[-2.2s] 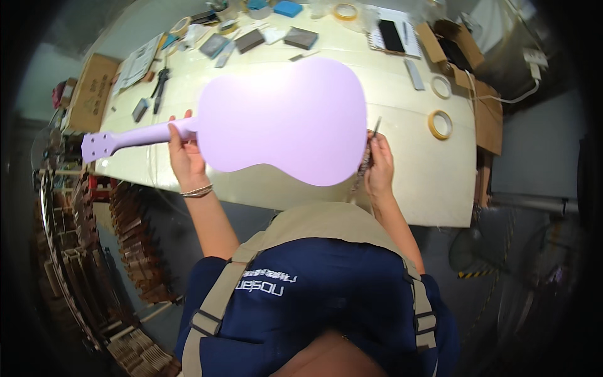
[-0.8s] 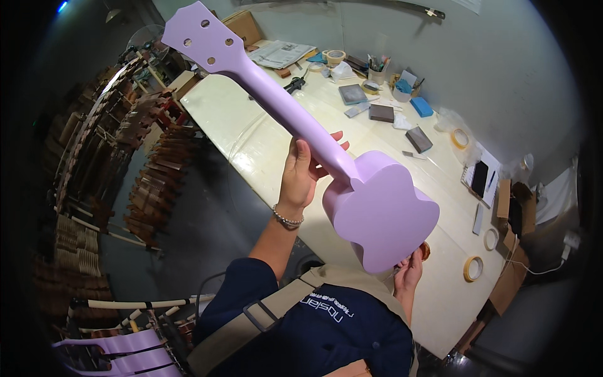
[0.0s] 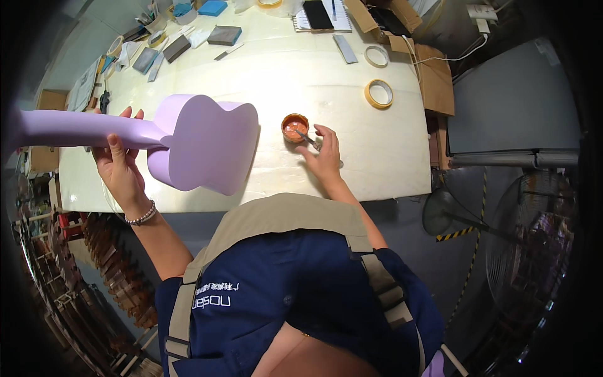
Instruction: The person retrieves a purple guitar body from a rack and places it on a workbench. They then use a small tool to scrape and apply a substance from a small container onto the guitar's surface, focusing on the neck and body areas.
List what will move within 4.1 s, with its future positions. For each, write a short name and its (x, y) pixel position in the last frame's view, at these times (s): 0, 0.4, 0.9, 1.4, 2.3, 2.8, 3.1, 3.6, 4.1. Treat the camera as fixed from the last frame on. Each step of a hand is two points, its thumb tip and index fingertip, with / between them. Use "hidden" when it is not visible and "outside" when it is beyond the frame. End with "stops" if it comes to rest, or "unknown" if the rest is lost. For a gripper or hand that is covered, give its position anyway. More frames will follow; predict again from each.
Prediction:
purple ukulele: (193, 143) (204, 140) (201, 141) (192, 141) (195, 150) (194, 146) (193, 149) (189, 155) (182, 149)
thin metal scraper tool: (315, 144) (326, 118) stops
small jar of orange paste: (295, 128) (298, 105) (311, 90) stops
thin off-white masking tape roll: (377, 57) (377, 57) (377, 57) (356, 57) (171, 81) (176, 87) (188, 79) (248, 28) (161, 62)
small strip of masking tape: hidden hidden hidden hidden hidden hidden (179, 98) (161, 115) (155, 99)
left hand: (109, 132)/(101, 113) (122, 124)/(113, 104) (128, 128)/(119, 106) (139, 101)/(122, 88) (175, 96)/(159, 70) (170, 101)/(164, 99) (170, 105)/(164, 104) (153, 123)/(150, 122) (139, 123)/(114, 112)
right hand: (300, 147)/(316, 125) (291, 120)/(308, 92) (343, 71)/(357, 61) (351, 47)/(351, 50) (205, 102)/(199, 95) (201, 105)/(196, 93) (195, 92)/(189, 85) (237, 33)/(235, 28) (165, 99)/(171, 91)

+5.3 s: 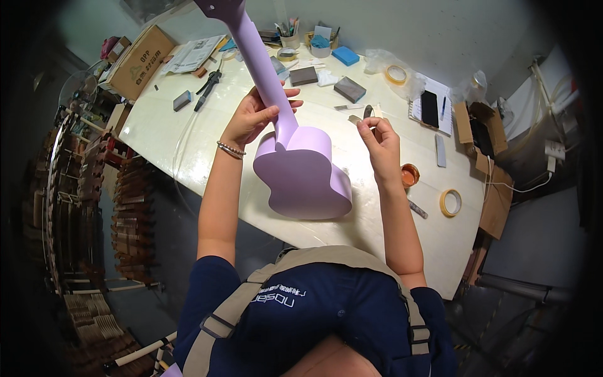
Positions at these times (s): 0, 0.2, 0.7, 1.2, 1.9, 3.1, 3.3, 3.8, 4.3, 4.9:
purple ukulele: (297, 165) (308, 164) (308, 171) (311, 171) (249, 153) (172, 358) outside outside outside outside
thin off-white masking tape roll: (373, 115) (371, 107) (329, 67) (434, 146) (440, 167) stops
small strip of masking tape: (355, 120) (344, 113) (289, 93) (270, 98) hidden hidden hidden hidden hidden hidden
left hand: (280, 107)/(283, 81) (290, 108)/(284, 81) (302, 124)/(294, 93) (283, 116)/(278, 88) (196, 108)/(197, 108) (115, 370)/(120, 370) outside outside outside outside
right hand: (358, 124)/(359, 127) (347, 118)/(349, 119) (288, 96)/(313, 93) (428, 148)/(431, 139) (433, 179)/(433, 174) (309, 182)/(303, 178) (300, 192)/(294, 189) (274, 210)/(269, 206) (252, 232)/(245, 230) (247, 237)/(240, 235)

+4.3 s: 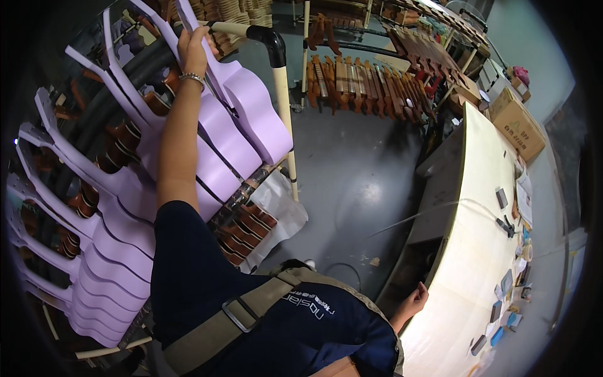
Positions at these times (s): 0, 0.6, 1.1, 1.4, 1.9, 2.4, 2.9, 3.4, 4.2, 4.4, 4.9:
purple ukulele: (250, 106) (245, 102) (326, 175) stops
purple ukulele: (224, 132) (224, 132) (215, 129) (220, 136) (420, 301) (420, 310) (432, 310) (435, 313) (431, 317) (421, 317) (436, 323)
left hand: (202, 26)/(202, 29) (212, 28)/(186, 21) (194, 63)/(177, 64) (206, 63)/(184, 68) (384, 216)/(390, 189) (465, 274)/(467, 267) (470, 250)/(471, 253) (471, 246)/(472, 251) (490, 288)/(492, 277) (494, 300)/(496, 277) (490, 334)/(509, 301)
right hand: (419, 290)/(421, 283) (416, 286)/(418, 278) (411, 287)/(413, 279) (410, 290)/(412, 283) (412, 315)/(409, 301) (428, 360)/(426, 342) (432, 372)/(434, 351) (438, 375)/(440, 354) (429, 370)/(427, 357) (423, 368)/(420, 356) (412, 361)/(418, 361)

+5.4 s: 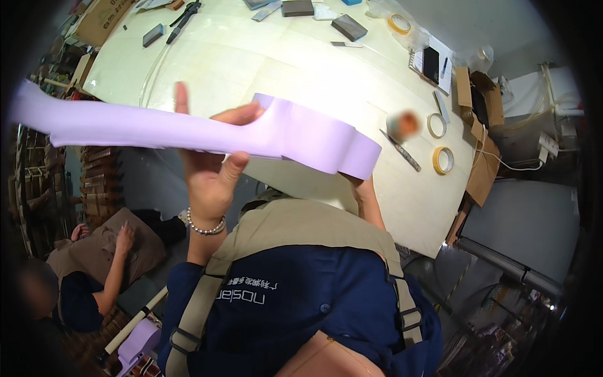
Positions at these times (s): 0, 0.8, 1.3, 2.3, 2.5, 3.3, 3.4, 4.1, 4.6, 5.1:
purple ukulele: (303, 134) (294, 128) (299, 134) (268, 128) (295, 143) (304, 151) (304, 151) (307, 151) (303, 150) (275, 118)
thin metal scraper tool: (401, 151) (401, 151) (401, 151) (389, 149) (393, 154) (385, 153) (388, 153) (393, 151) (392, 157) (413, 144)
left hand: (242, 149)/(179, 90) (204, 109)/(201, 105) (207, 111)/(206, 107) (266, 17)/(262, 25) (310, 29)/(304, 36) (327, 39)/(320, 43) (328, 39)/(322, 43) (330, 39)/(323, 43) (323, 36)/(316, 40) (219, 35)/(222, 41)
right hand: (338, 166)/(348, 147) (352, 173)/(389, 140) (357, 180)/(395, 146) (386, 159)/(382, 145) (388, 163)/(389, 137) (379, 154)/(364, 136) (382, 154)/(368, 136) (383, 151)/(367, 134) (387, 156)/(377, 139) (410, 143)/(413, 139)

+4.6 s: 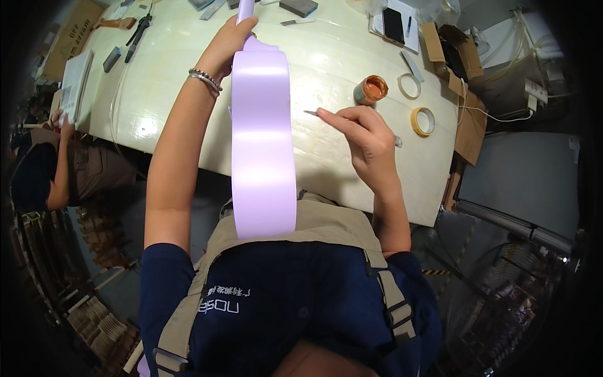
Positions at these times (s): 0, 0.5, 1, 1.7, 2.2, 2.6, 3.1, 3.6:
purple ukulele: (262, 137) (233, 110) (224, 101) (264, 71) (239, 102) (213, 79) (242, 94) (249, 109)
thin metal scraper tool: (351, 126) (386, 110) (390, 120) stops
left hand: (258, 17)/(255, 24) (162, 44)/(167, 48) (155, 65)/(170, 63) (170, 40)/(192, 37) (176, 54)/(198, 49) (175, 61)/(196, 55) (139, 52)/(157, 41) (129, 62)/(138, 44)
right hand: (346, 125)/(327, 110) (383, 110)/(386, 105) (307, 158)/(358, 86) (362, 166)/(375, 101) (308, 175)/(412, 88) (284, 160)/(443, 47) (317, 147)/(386, 87) (303, 149)/(309, 129)

